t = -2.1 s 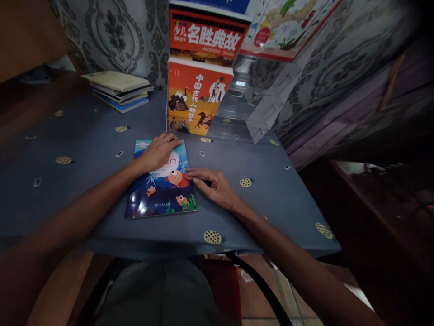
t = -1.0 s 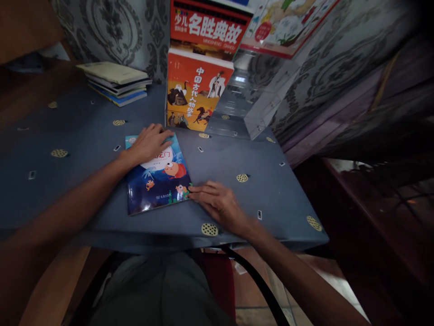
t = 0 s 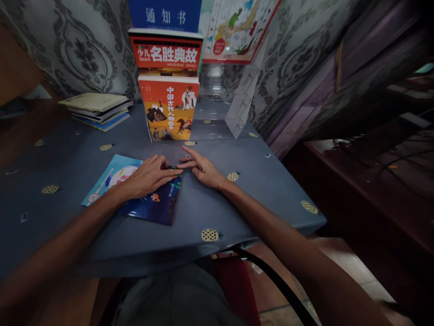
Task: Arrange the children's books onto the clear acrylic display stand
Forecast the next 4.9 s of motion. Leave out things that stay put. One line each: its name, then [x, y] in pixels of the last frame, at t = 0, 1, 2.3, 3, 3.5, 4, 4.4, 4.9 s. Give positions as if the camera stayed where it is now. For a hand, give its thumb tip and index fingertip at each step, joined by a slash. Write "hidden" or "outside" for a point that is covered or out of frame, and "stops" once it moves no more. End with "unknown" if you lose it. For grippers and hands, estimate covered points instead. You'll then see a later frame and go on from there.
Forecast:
blue children's book with carp illustration: [137, 188] [137, 184] [140, 185] [130, 179] [159, 182] [161, 195] stops
left hand: [173, 176]/[183, 171] [169, 221]/[184, 214] [128, 202]/[128, 184] [126, 183]/[125, 168] [135, 219]/[166, 195] [161, 202]/[165, 191] [168, 199]/[166, 181] [168, 198]/[167, 178]
right hand: [194, 170]/[180, 146] [193, 170]/[175, 163] [141, 186]/[138, 174] [146, 168]/[139, 158] [190, 127]/[158, 143] [181, 139]/[167, 146] [163, 169]/[156, 160] [165, 192]/[167, 169]

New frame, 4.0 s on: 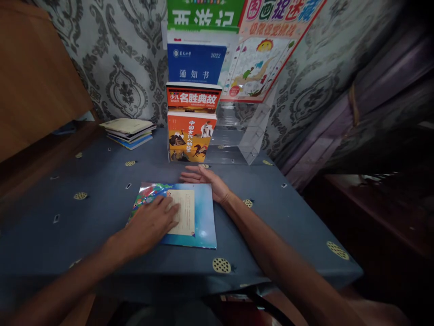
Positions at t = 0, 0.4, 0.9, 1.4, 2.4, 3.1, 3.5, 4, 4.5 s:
blue children's book with carp illustration: [174, 214] [173, 216] [173, 215] [173, 215] [171, 213] [173, 216] [174, 215] [168, 207] [127, 165]
left hand: [173, 221]/[177, 210] [180, 219]/[179, 200] [180, 218]/[180, 198] [171, 217]/[164, 190] [166, 215]/[160, 191] [167, 212]/[159, 191] [174, 248]/[175, 221] [140, 228]/[163, 217] [93, 172]/[96, 170]
right hand: [197, 163]/[184, 168] [179, 188]/[173, 179] [178, 212]/[181, 188] [189, 208]/[189, 191] [193, 235]/[194, 208] [164, 204]/[158, 194] [163, 194]/[155, 192] [160, 189]/[159, 195] [165, 158]/[155, 180]

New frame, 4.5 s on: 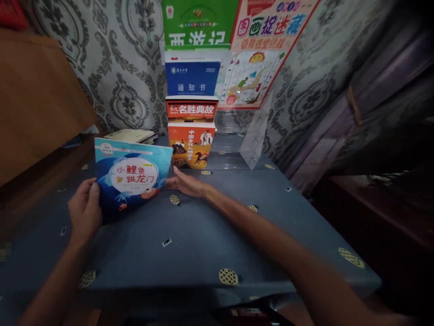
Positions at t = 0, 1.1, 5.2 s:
blue children's book with carp illustration: [131, 177] [168, 172] [256, 88]
left hand: [99, 184]/[102, 182] [148, 174]/[144, 186] [237, 79]/[231, 78]
right hand: [167, 167]/[158, 189] [204, 184]/[194, 173] [278, 94]/[274, 85]

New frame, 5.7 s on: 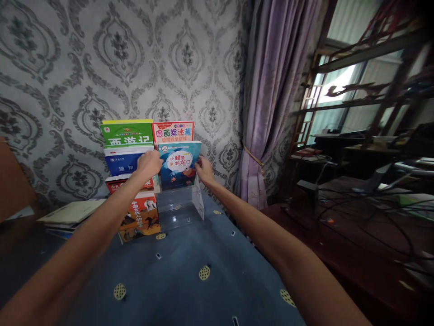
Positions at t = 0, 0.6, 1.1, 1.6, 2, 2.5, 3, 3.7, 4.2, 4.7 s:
left hand: [161, 160]/[158, 161] [163, 162]/[162, 171] [163, 154]/[161, 151] [164, 155]/[160, 147] [158, 173]/[160, 169] [106, 260]/[113, 261] [75, 235]/[79, 229] [80, 236]/[83, 233] [84, 236]/[89, 235] [83, 236]/[88, 236]
right hand: [195, 164]/[192, 159] [194, 164]/[191, 159] [195, 165]/[193, 161] [195, 166]/[193, 162] [199, 174]/[198, 173] [178, 236]/[178, 245] [172, 239]/[175, 247] [175, 175]/[171, 172] [175, 171]/[171, 166] [178, 171]/[173, 167]

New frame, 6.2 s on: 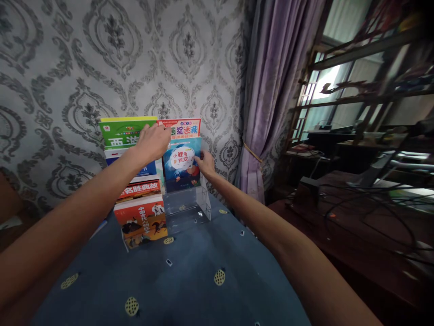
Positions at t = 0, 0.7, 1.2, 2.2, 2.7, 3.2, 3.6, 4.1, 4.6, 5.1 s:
thin cream-colored book: hidden hidden hidden hidden hidden hidden hidden [69, 219] [71, 218] [68, 232]
left hand: [168, 138]/[166, 137] [164, 144]/[165, 144] [163, 143]/[166, 141] [166, 143]/[167, 140] [167, 141]/[167, 139] [166, 143]/[166, 139] [160, 144]/[161, 142] [79, 219]/[68, 213] [81, 229]/[78, 226] [61, 264]/[63, 251]
right hand: [194, 156]/[194, 152] [198, 155]/[197, 152] [198, 154]/[196, 152] [198, 155]/[198, 153] [198, 155]/[199, 152] [198, 155]/[200, 151] [200, 156]/[204, 150] [192, 236]/[189, 234] [164, 264]/[160, 269] [164, 269]/[161, 271]

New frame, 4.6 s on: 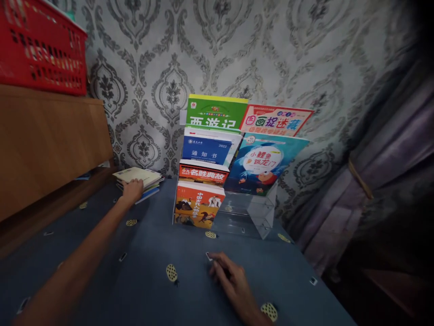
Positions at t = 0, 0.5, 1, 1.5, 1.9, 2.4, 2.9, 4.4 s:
thin cream-colored book: [138, 176] [135, 187] [126, 241] [143, 284] [153, 288] stops
left hand: [144, 188]/[142, 185] [130, 208]/[132, 199] [131, 281]/[140, 263] outside/[186, 299] [158, 266]/[163, 250] [132, 244]/[138, 236] [127, 244]/[138, 233] [136, 288]/[144, 262]
right hand: [211, 260]/[203, 260] [212, 265]/[204, 263] [208, 267]/[202, 264] [177, 275]/[168, 269] [172, 277]/[167, 262] [170, 281]/[164, 267] [121, 283]/[129, 252] [162, 310]/[165, 271]

